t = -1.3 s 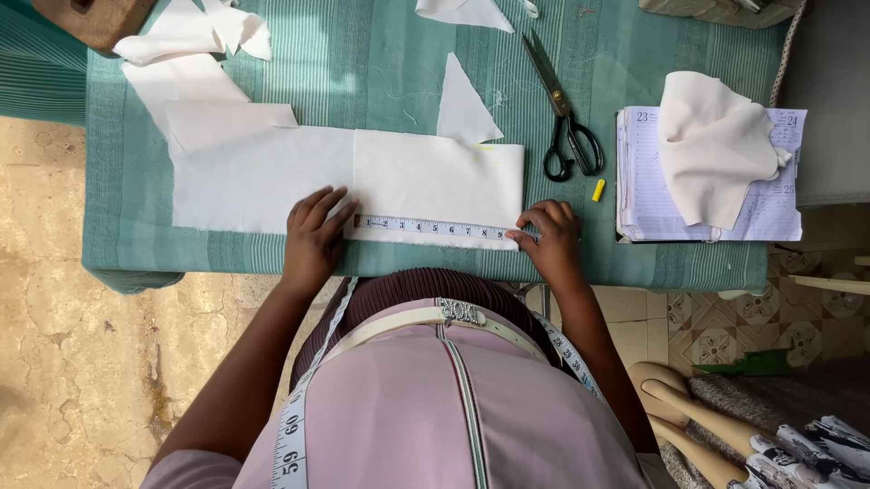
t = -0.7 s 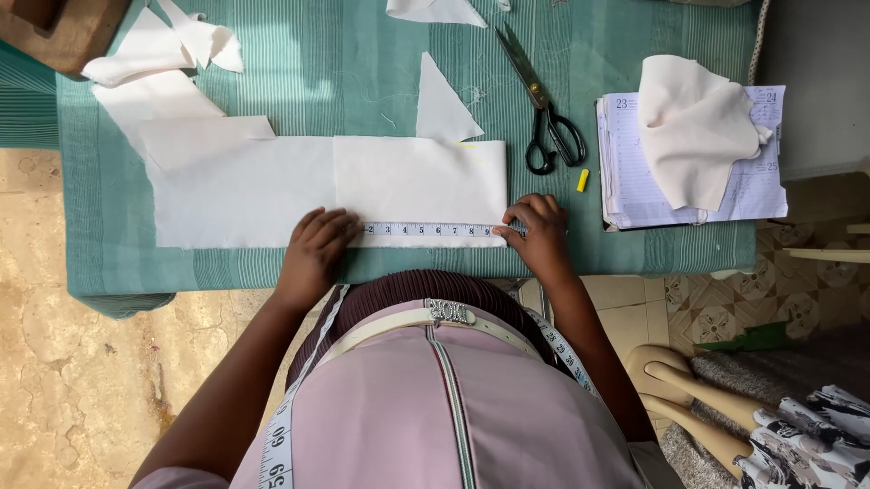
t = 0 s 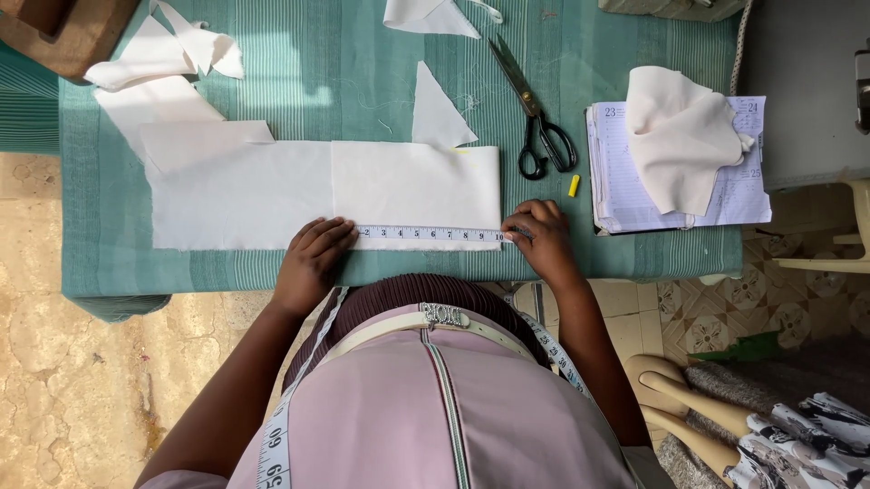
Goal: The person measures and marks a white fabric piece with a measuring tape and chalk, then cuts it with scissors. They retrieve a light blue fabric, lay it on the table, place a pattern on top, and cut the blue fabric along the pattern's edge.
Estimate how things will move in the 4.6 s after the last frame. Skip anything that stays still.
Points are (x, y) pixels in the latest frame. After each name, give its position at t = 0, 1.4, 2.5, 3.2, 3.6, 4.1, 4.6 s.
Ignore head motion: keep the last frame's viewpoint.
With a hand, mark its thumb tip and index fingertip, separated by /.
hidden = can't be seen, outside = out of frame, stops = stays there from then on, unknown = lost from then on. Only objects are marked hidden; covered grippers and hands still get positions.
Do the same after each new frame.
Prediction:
white measuring tape: (427, 234) (421, 231) (412, 224) (406, 225) (405, 222) (455, 213) (454, 206)
black-handled scissors: (533, 109) (533, 109) (533, 109) (533, 109) (532, 109) (568, 139) (521, 160)
left hand: (344, 245)/(358, 233) (341, 231)/(336, 225) (383, 210)/(384, 205) (380, 210)/(382, 208) (386, 200)/(386, 200) (467, 193)/(472, 195) (466, 186)/(472, 188)
right hand: (508, 232)/(507, 231) (507, 231)/(505, 229) (421, 188)/(424, 154) (454, 99)/(468, 78) (534, 158)/(541, 128) (587, 165)/(595, 150) (545, 188)/(556, 159)

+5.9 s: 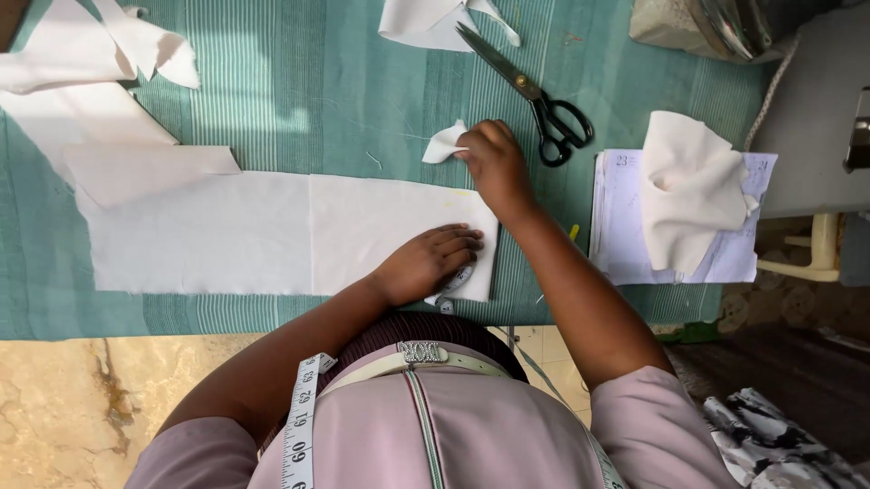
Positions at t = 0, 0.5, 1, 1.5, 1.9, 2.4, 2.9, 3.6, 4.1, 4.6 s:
white measuring tape: (458, 278) (511, 316) (489, 251) (489, 268) (489, 269) (488, 265) stops
triangular white fabric scrap: (446, 143) (661, 320) stops
left hand: (471, 260)/(474, 257) (522, 295)/(524, 287) (499, 197)/(500, 192) (502, 201)/(500, 198) (500, 198)/(499, 195) (492, 211)/(493, 207) (486, 238)/(498, 209) (485, 275)/(498, 209) stops
right hand: (458, 152)/(459, 147) (593, 310)/(613, 293) (481, 298)/(492, 261) (487, 319)/(499, 282) (487, 318)/(493, 288) (483, 320)/(481, 289) (482, 320)/(479, 292) (478, 324)/(476, 306) stops

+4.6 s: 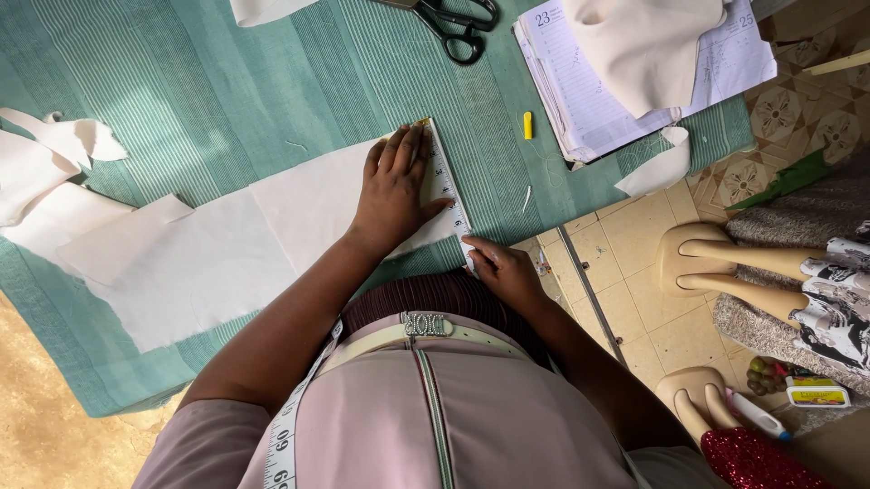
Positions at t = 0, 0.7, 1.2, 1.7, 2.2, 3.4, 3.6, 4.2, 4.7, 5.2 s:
yellow chalk: (527, 125) (527, 130) (526, 134) (482, 167) (493, 224) (494, 247) stops
right hand: (475, 256)/(464, 238) (516, 132)/(517, 110) (525, 136)/(525, 126) (469, 164)/(466, 160) (492, 204)/(484, 204) (474, 240)/(477, 243) (473, 239)/(477, 243) stops

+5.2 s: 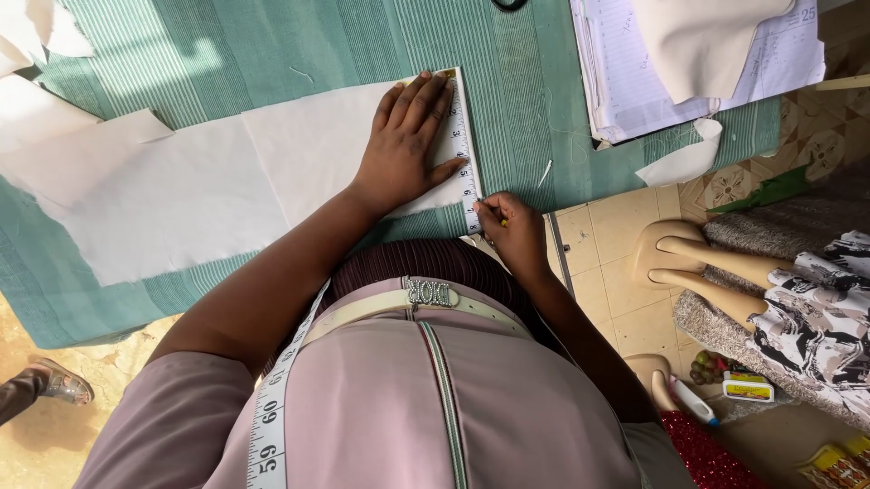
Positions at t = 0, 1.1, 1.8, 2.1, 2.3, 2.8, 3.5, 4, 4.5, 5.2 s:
white measuring tape: (462, 152) (461, 151) (461, 152) (461, 153) (460, 152) (461, 154) (458, 158) (297, 204) (266, 206) (260, 197)
yellow chalk: (504, 223) (501, 222) (481, 133) (468, 135) (467, 136) (469, 135) (487, 257) hidden hidden hidden
left hand: (469, 161)/(450, 88) (467, 175)/(449, 87) (465, 174)/(452, 103) (465, 173)/(450, 103) (466, 173)/(451, 103) (467, 171)/(452, 100) (466, 177)/(449, 104) (286, 219)/(270, 156) (252, 206)/(243, 152) (265, 214)/(238, 149)
right hand: (475, 208)/(483, 217) (476, 210)/(485, 219) (482, 132)/(474, 132) (475, 129)/(468, 132) (474, 129)/(466, 130) (479, 132)/(468, 129) (470, 221)/(470, 229) (331, 259)/(344, 277) (296, 257)/(307, 280) (288, 255)/(303, 281)

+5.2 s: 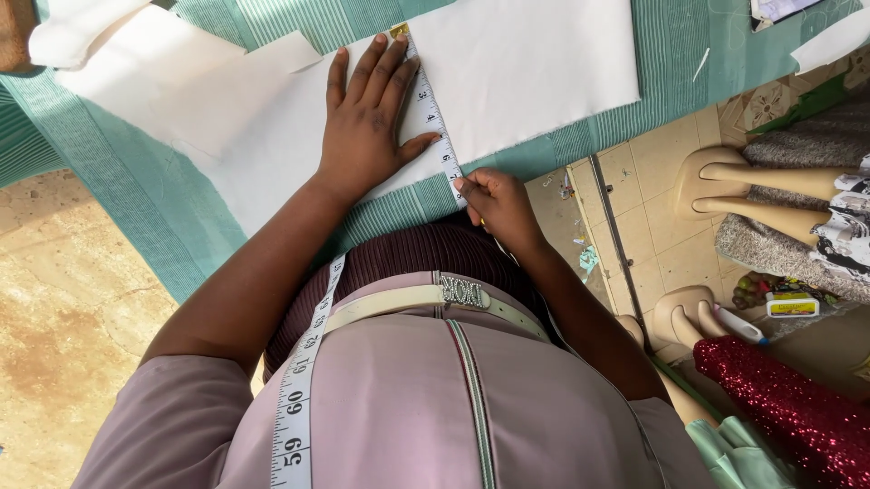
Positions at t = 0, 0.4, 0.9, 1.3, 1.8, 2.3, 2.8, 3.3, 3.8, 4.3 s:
white measuring tape: (432, 117) (432, 118) (432, 117) (431, 117) (437, 138) (449, 167) (450, 166) (450, 167) (446, 165) (442, 167)
yellow chalk: hidden hidden hidden (481, 223) (490, 214) (499, 225) (496, 227) (496, 228) (507, 145) (431, 100)
left hand: (445, 132)/(415, 60) (446, 134)/(416, 61) (444, 132)/(413, 60) (444, 133)/(413, 61) (432, 136)/(426, 92) (427, 160)/(443, 137) (428, 157)/(444, 134) (428, 158)/(444, 137) (427, 154)/(443, 137) (423, 156)/(436, 138)
right hand: (456, 181)/(473, 207) (456, 182)/(469, 206) (456, 182)/(467, 206) (455, 182)/(468, 208) (458, 211)/(467, 226) (471, 224)/(469, 227) (467, 226)/(466, 228) (468, 228)/(467, 228) (503, 152)/(497, 138) (427, 93)/(421, 97)

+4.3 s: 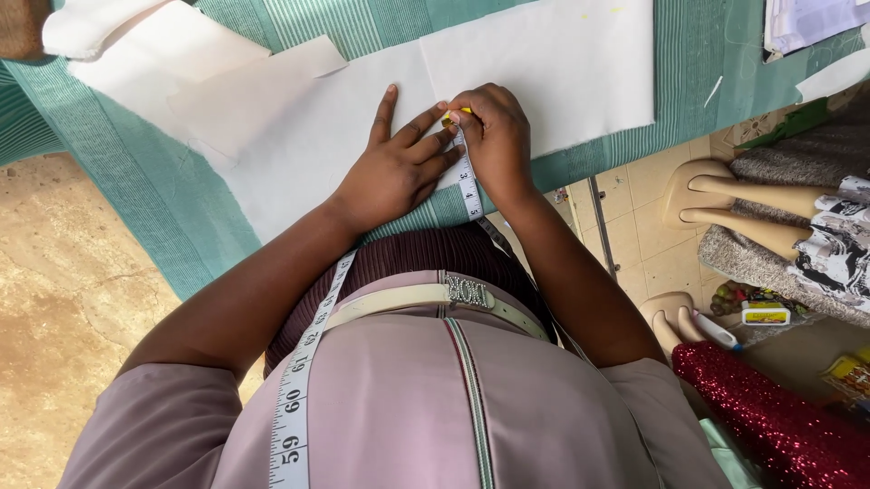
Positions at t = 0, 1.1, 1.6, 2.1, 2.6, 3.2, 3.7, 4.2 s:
white measuring tape: (466, 179) (549, 147) (576, 146) (577, 139) (589, 142) (590, 136) (592, 135) (674, 114)
yellow chalk: (461, 113) (556, 207) (569, 207) (580, 184) (568, 88) (613, 82) (636, 128) (653, 161)
left hand: (448, 168)/(462, 151) (497, 160)/(525, 123) (540, 152)/(562, 118) (542, 147)/(560, 114) (536, 140)/(561, 112) (539, 139)/(562, 112) (546, 140)/(577, 104) (622, 142)/(642, 93)
right hand: (457, 105)/(451, 110) (544, 180)/(544, 185) (555, 173)/(556, 182) (557, 174)/(554, 179) (573, 88)/(562, 82) (614, 77)/(605, 77) (566, 165)/(559, 172) (637, 144)/(628, 148)

